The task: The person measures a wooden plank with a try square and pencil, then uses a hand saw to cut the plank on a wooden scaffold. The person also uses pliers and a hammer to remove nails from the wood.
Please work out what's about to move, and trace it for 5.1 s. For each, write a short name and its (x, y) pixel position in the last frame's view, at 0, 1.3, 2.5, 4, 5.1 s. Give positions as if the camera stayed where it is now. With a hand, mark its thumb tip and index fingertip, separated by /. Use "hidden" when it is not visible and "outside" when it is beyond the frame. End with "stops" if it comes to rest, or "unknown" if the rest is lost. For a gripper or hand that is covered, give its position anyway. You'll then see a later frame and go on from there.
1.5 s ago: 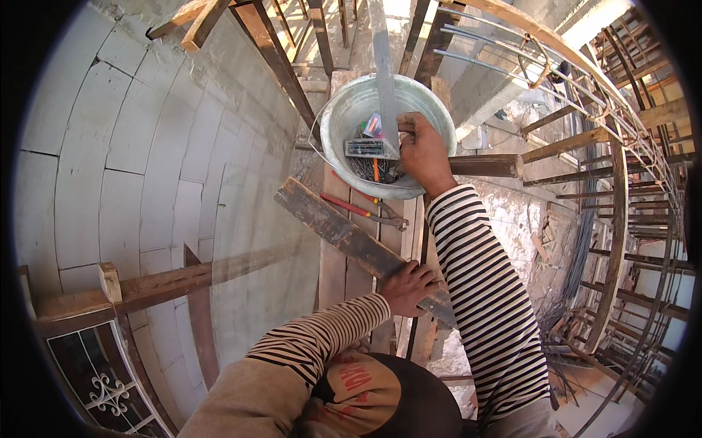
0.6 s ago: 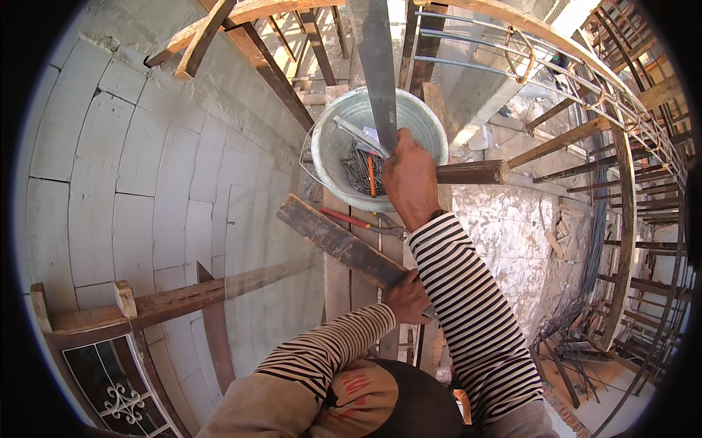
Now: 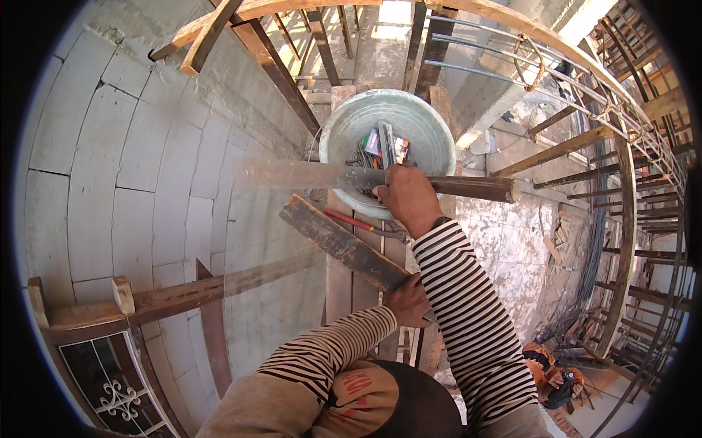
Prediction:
metal try square: (335, 176) (291, 158) stops
dark weathered wooden plank: (356, 254) (417, 328) (423, 362) (427, 375) (425, 380)
hand saw with cream and red handle: hidden outside outside (488, 389) (472, 399)
left hand: (428, 318)/(448, 290) (389, 327)/(424, 308) (394, 362)/(429, 358) (397, 369)/(431, 354) (401, 379)/(435, 369)
right hand: (386, 187)/(394, 182) (368, 402)/(381, 411) outside (448, 404)/(457, 398) (438, 416)/(446, 412)

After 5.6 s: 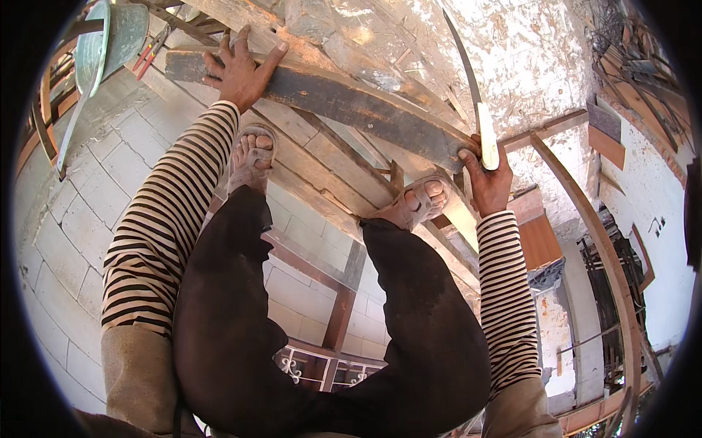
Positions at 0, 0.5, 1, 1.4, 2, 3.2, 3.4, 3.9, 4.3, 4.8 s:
dark weathered wooden plank: (318, 94) (328, 95) (338, 97) (385, 125) (466, 182) stops
hand saw with cream and red handle: (477, 96) (478, 94) (470, 92) (476, 107) (482, 123) (506, 235) (504, 243) (506, 256) (512, 259) (518, 277)
left hand: (284, 52)/(244, 31) (286, 56)/(245, 25) (291, 68)/(247, 31) (310, 72)/(260, 44) (284, 108)/(284, 62) (449, 135)/(422, 115) stops
right hand: (464, 151)/(476, 139) (465, 149)/(478, 140) (465, 147)/(477, 136) (468, 152)/(478, 144) (471, 155)/(480, 143) (497, 320)/(508, 302) (492, 334)/(504, 321) (492, 352)/(501, 341) (502, 361)/(505, 365) (504, 382)/(510, 366)

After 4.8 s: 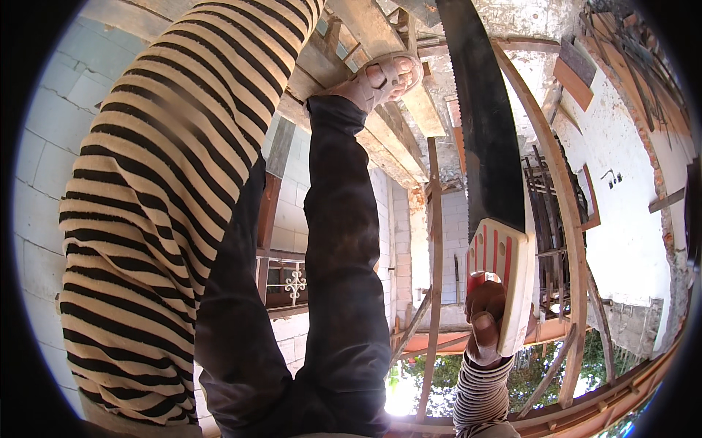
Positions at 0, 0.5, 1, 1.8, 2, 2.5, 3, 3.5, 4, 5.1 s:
dark weathered wooden plank: (420, 9) (420, 9) (420, 9) outside (407, 1) outside outside outside outside outside
hand saw with cream and red handle: (491, 153) (487, 111) (478, 96) (475, 101) (485, 156) (471, 124) (463, 46) outside (459, 39) (473, 114)
right hand: (472, 308)/(476, 282) (479, 271)/(481, 266) (461, 251)/(471, 239) (456, 254)/(462, 262) (450, 311)/(458, 308) (452, 266)/(461, 253) (457, 213)/(462, 208) (451, 158)/(456, 163) (449, 201)/(455, 201) (456, 252)/(463, 250)

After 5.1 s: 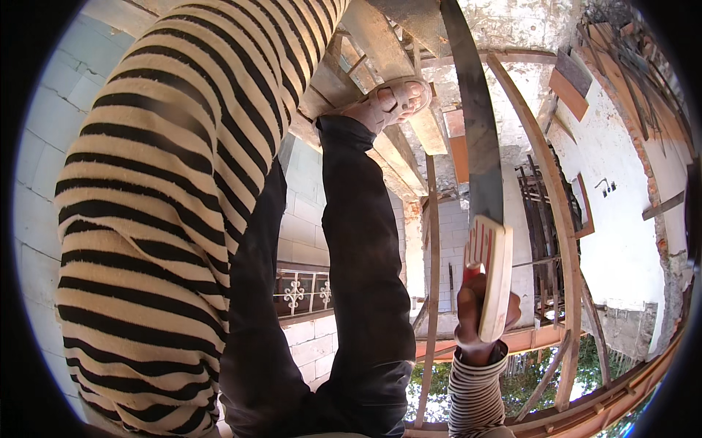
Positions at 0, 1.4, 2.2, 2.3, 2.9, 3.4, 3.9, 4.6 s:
hand saw with cream and red handle: (483, 148) (475, 110) (485, 184) (471, 112) (463, 61) (469, 101) (475, 150) (467, 87)
right hand: (464, 272)/(470, 270) (464, 236)/(468, 234) (460, 309)/(465, 297) (461, 247)/(465, 240) (454, 200)/(459, 198) (455, 229)/(457, 234) (453, 278)/(458, 270) (457, 223)/(460, 229)

